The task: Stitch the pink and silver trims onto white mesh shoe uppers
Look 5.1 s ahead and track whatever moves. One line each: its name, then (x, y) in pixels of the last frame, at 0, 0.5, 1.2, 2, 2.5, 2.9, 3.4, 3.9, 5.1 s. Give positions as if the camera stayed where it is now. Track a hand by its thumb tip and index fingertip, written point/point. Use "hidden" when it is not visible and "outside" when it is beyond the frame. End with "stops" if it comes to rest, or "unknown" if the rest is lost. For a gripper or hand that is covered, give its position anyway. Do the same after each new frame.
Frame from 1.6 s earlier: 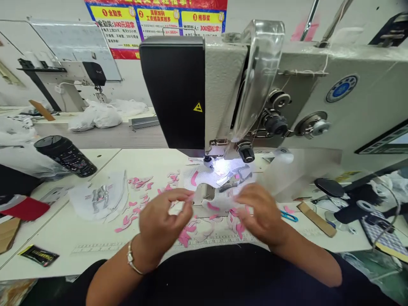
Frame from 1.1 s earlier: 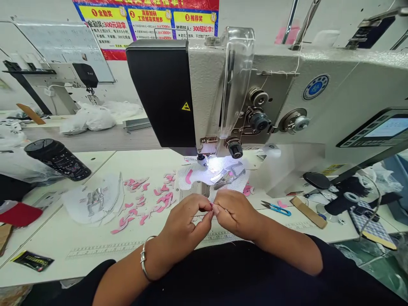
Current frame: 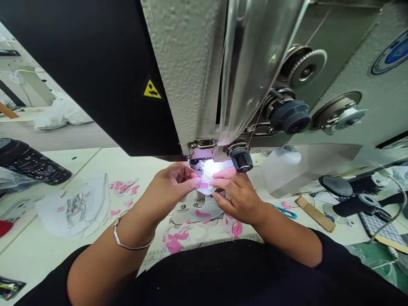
white mesh shoe upper: (207, 194) (206, 195) (206, 194) (207, 195) (212, 191) stops
curved pink trim: (205, 184) (203, 184) (202, 182) (203, 181) (205, 177) (206, 175) (205, 176) (206, 173) (206, 172)
left hand: (201, 178)/(195, 180) (201, 178)/(194, 179) (200, 175)/(196, 178) (203, 176)/(197, 171) (205, 173)/(199, 172) (205, 172)/(200, 172) (203, 176)/(200, 172) (204, 174)/(200, 169) (201, 172)/(199, 168)
right hand: (217, 193)/(211, 184) (216, 193)/(210, 185) (216, 189)/(207, 185) (217, 187)/(208, 186) (220, 180)/(210, 180) (219, 181)/(211, 177) stops

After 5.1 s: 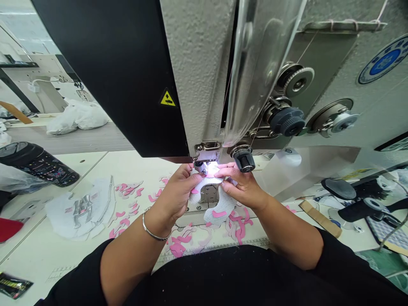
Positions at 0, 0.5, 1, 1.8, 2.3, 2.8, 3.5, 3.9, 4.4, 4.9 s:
white mesh shoe upper: (218, 191) (216, 190) (208, 191) (207, 197) (208, 197) (212, 199) (211, 201) (209, 201) stops
left hand: (205, 174)/(203, 170) (200, 175)/(196, 172) (192, 170)/(190, 169) (191, 171)/(186, 166) (197, 182)/(190, 167) (198, 183)/(191, 168) (196, 181)/(191, 168) stops
right hand: (223, 181)/(216, 177) (223, 181)/(214, 177) (221, 184)/(211, 177) (219, 188)/(210, 177) (218, 188)/(209, 177) stops

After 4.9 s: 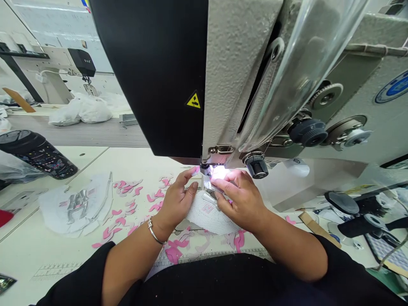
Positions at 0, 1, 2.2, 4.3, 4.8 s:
white mesh shoe upper: (209, 206) (208, 208) (209, 207) (214, 176) (214, 176)
left hand: (196, 183)/(195, 170) (198, 182)/(202, 179) (198, 181)/(201, 187) (180, 217)/(178, 220) unknown

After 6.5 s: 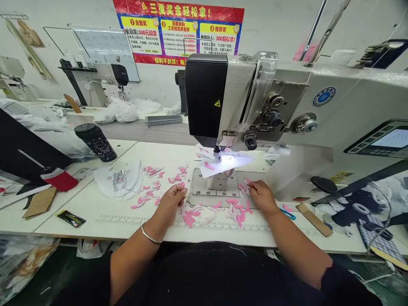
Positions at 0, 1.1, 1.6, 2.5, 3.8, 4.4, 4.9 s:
white mesh shoe upper: (222, 161) (222, 161) (222, 163) (224, 167) stops
curved pink trim: (181, 185) (179, 173) (214, 162) (222, 167) (221, 166) stops
left hand: (188, 188)/(185, 191) (180, 174)/(177, 175) (215, 158)/(208, 160) (220, 162)/(216, 163) (220, 162)/(216, 159) (222, 160)/(220, 160) (222, 160)/(221, 159)
right hand: (252, 187)/(247, 186) (252, 187)/(246, 185) (233, 170)/(226, 164) (229, 175)/(225, 171) (230, 174)/(223, 166) (233, 169)/(224, 164) (233, 169)/(225, 164)

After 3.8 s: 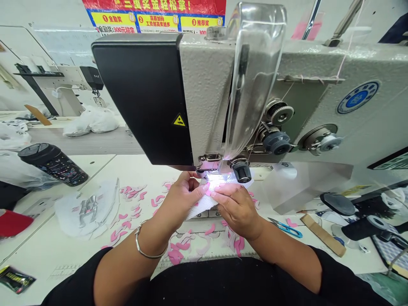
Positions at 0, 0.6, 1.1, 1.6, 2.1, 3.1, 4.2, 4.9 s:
white mesh shoe upper: (212, 190) (210, 193) (211, 193) (210, 193) (210, 193) (210, 192) (209, 188) (214, 182)
curved pink trim: (209, 190) (211, 188) (211, 187) (211, 187) (211, 185) (213, 183) (215, 181) hidden
left hand: (207, 185)/(202, 180) (210, 183)/(208, 181) (210, 183)/(208, 180) (209, 184)/(208, 180) (209, 185)/(209, 180) (207, 189)/(200, 192) (199, 189)/(198, 189) (195, 183)/(190, 187)
right hand: (222, 201)/(211, 194) (224, 193)/(212, 191) (224, 192)/(213, 189) (225, 193)/(212, 190) (225, 191)/(212, 189) (225, 191)/(211, 186) (222, 191)/(212, 185) (223, 199)/(210, 188)

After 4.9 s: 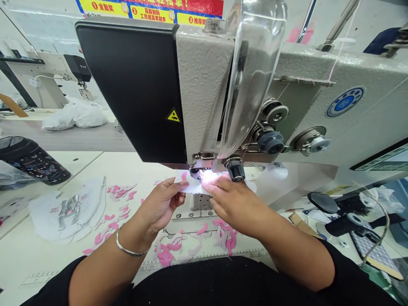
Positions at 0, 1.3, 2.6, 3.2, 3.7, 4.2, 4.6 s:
white mesh shoe upper: (207, 181) (213, 179) (215, 213) (215, 206) (212, 205) (210, 205) (207, 204)
curved pink trim: hidden hidden hidden hidden (123, 206) (114, 199) (197, 238)
left hand: (188, 183)/(183, 187) (187, 170)/(186, 179) (178, 224)/(185, 213) (107, 197)/(105, 199) (119, 212)/(121, 210) (116, 205)/(117, 205) (182, 244)/(189, 238)
right hand: (216, 198)/(203, 188) (210, 202)/(199, 192) (238, 200)/(233, 203) (236, 197)/(235, 192) unknown

